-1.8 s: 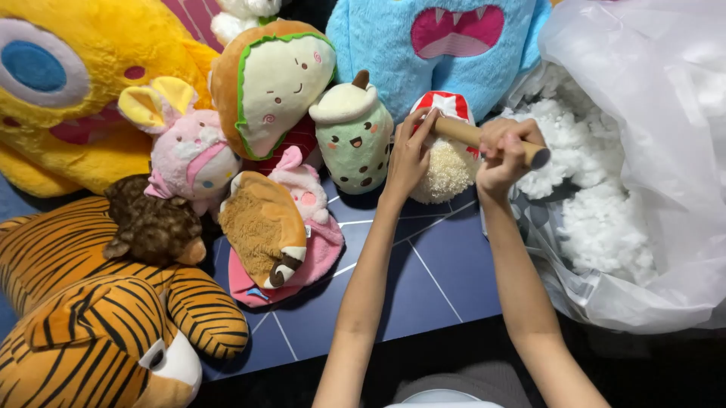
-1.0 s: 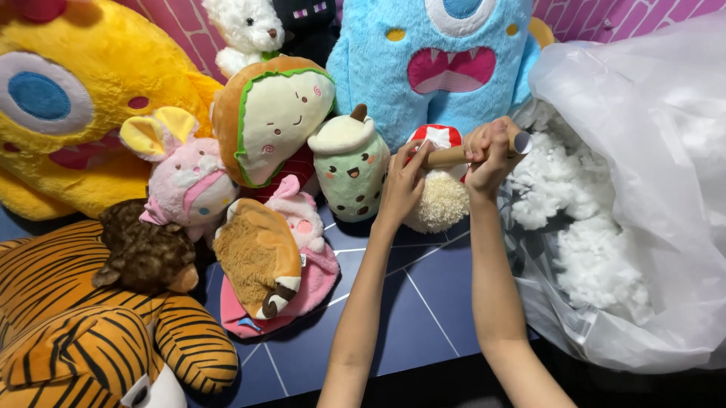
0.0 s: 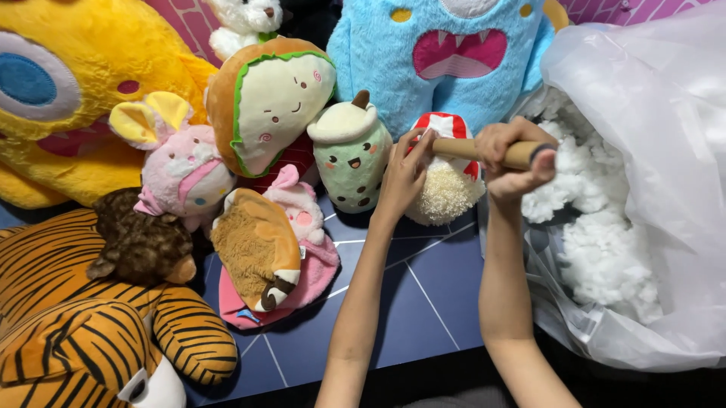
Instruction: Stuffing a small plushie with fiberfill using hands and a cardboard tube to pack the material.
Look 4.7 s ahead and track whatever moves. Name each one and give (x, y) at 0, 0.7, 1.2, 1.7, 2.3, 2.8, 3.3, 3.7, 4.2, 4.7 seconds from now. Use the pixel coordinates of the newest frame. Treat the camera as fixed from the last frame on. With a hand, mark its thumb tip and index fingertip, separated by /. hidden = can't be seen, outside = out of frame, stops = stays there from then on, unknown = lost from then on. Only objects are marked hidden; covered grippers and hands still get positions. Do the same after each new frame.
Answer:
brown cardboard tube: (476, 150) (481, 151) (469, 147) (467, 150) (456, 147) (477, 150) (474, 147) (468, 149) (460, 149) (476, 151)
right hand: (559, 151)/(497, 158) (570, 148)/(505, 156) (543, 141)/(491, 148) (547, 134)/(493, 146) (491, 156)/(457, 158) (553, 157)/(496, 159) (553, 147)/(497, 150) (531, 149)/(481, 153) (486, 137)/(458, 153) (550, 158)/(491, 159)

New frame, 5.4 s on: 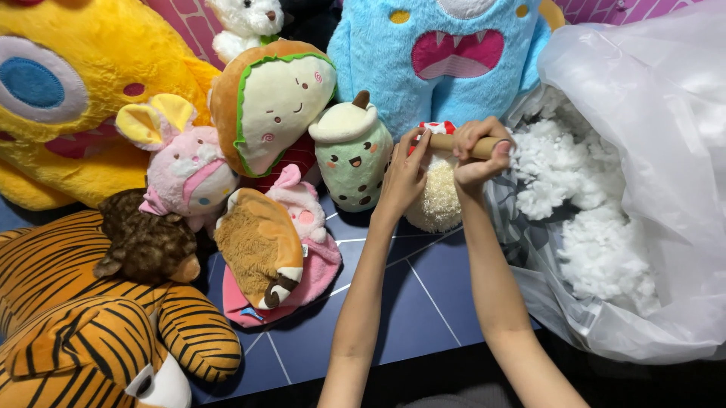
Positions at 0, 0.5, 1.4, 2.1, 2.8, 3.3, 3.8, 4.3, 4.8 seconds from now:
brown cardboard tube: (461, 144) (454, 144) (469, 142) (502, 147) (510, 190) (499, 203) (463, 221) stops
left hand: (419, 171)/(430, 128) (418, 172)/(428, 128) (416, 170)/(426, 126) (414, 171)/(423, 127) (410, 171)/(423, 129) (411, 170)/(423, 130) (413, 171)/(424, 130) (412, 170)/(423, 131) (412, 168)/(424, 142)
right hand: (513, 142)/(470, 146) (484, 146)/(457, 153) (543, 135)/(493, 142) (606, 156)/(540, 156) (512, 180)/(496, 174) (485, 226)/(497, 201) (519, 210)/(539, 183) (530, 197)/(536, 182) (544, 185)/(560, 164)

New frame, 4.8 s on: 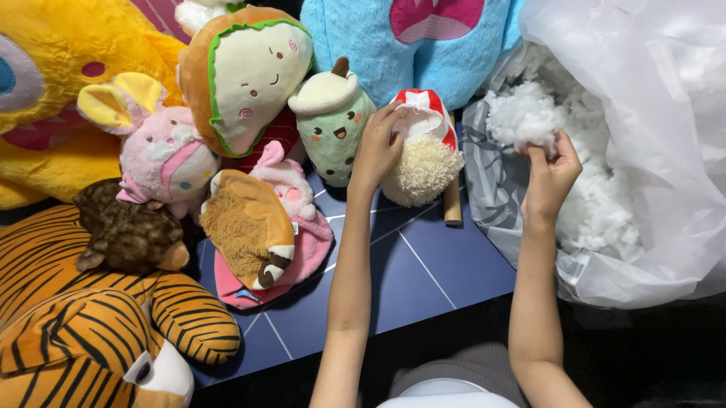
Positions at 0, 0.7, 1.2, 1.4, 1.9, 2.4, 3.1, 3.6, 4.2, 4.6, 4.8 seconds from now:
large clump of white fiberfill: (523, 117) (418, 116) (409, 122) (412, 123) hidden hidden hidden hidden hidden hidden hidden
left hand: (397, 139)/(407, 111) (402, 138)/(408, 112) (400, 136)/(411, 109) (398, 134)/(408, 112) (397, 137)/(411, 112) (405, 131)/(409, 117) (398, 130)/(411, 118) (398, 127)/(409, 118) (399, 127)/(397, 112) (399, 127)/(399, 115) (396, 123)/(390, 115)
right hand: (529, 146)/(544, 123) (430, 124)/(423, 108) (411, 125)/(411, 123) (416, 132)/(413, 107) (416, 129)/(416, 125) (429, 126)/(430, 123) (414, 128)/(423, 112) (426, 127)/(430, 126) (492, 138)/(501, 119) (497, 138)/(495, 133) (508, 128)/(512, 113)

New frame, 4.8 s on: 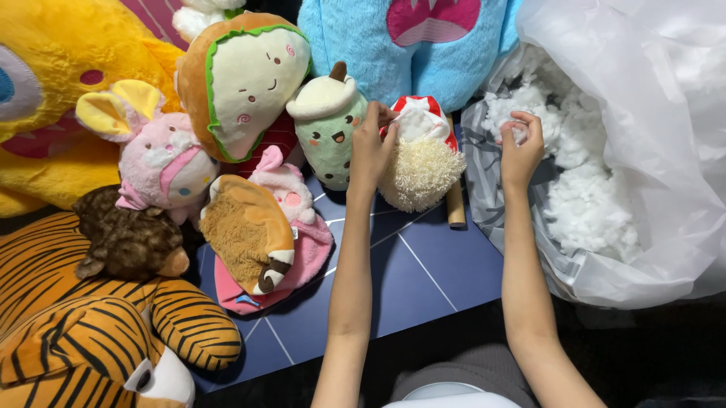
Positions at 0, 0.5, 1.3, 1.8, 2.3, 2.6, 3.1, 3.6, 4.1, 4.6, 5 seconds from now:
small tuft of white fiberfill: (509, 127) (465, 113) (416, 126) hidden hidden hidden hidden hidden hidden hidden hidden
left hand: (395, 125)/(389, 117) (399, 127)/(397, 121) (400, 139)/(406, 139) (398, 137)/(411, 129) (399, 132)/(404, 133) (399, 132)/(402, 136) (401, 134)/(403, 137) (409, 135)/(403, 131) (399, 133)/(402, 129) (396, 133)/(395, 131) (396, 135)/(394, 123)
right hand: (508, 128)/(512, 113) (467, 112)/(468, 104) (422, 125)/(423, 121) (436, 123)/(428, 99) (422, 122)/(422, 128) (445, 106)/(442, 107) (427, 123)/(437, 116) (425, 124)/(429, 117) (425, 123)/(426, 118) (426, 117)/(429, 114) (428, 117)/(431, 115)

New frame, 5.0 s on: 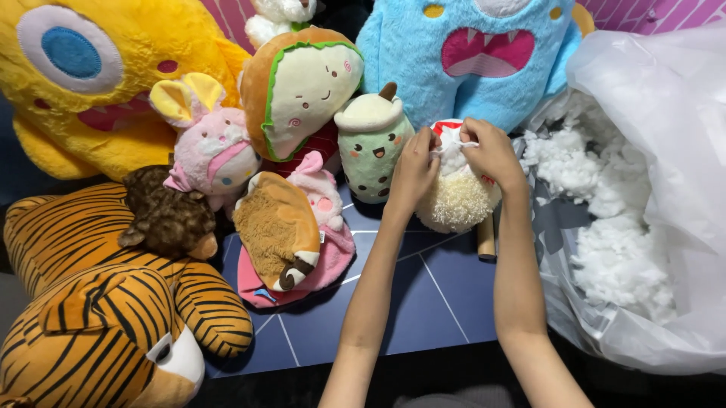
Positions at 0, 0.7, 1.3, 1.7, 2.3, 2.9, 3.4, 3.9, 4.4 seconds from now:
red and white popcorn plushie: (457, 178) (455, 188) (450, 188) (453, 182) (443, 180) (446, 179) (449, 178) (442, 180) (450, 180)

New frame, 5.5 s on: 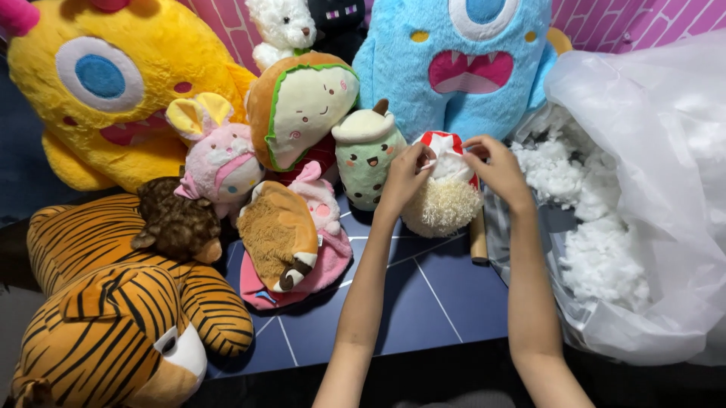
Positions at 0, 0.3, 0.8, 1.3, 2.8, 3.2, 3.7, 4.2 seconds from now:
brown cardboard tube: (478, 218) (474, 214) (493, 200) (515, 185) (477, 154) (464, 156) (445, 161) (458, 162)
left hand: (431, 169)/(433, 159) (427, 171)/(428, 156) (425, 165)/(424, 157) (420, 161)/(412, 161) (420, 155)/(415, 158) (425, 159)/(418, 161) (421, 157)/(414, 161) (415, 158)/(412, 158)
right hand: (464, 159)/(463, 148) (465, 236)/(475, 227) (501, 195)/(519, 184) (609, 153)/(589, 166) (531, 138)/(517, 158) (502, 133)/(495, 156) (482, 141)/(476, 162) (536, 144)/(530, 160)

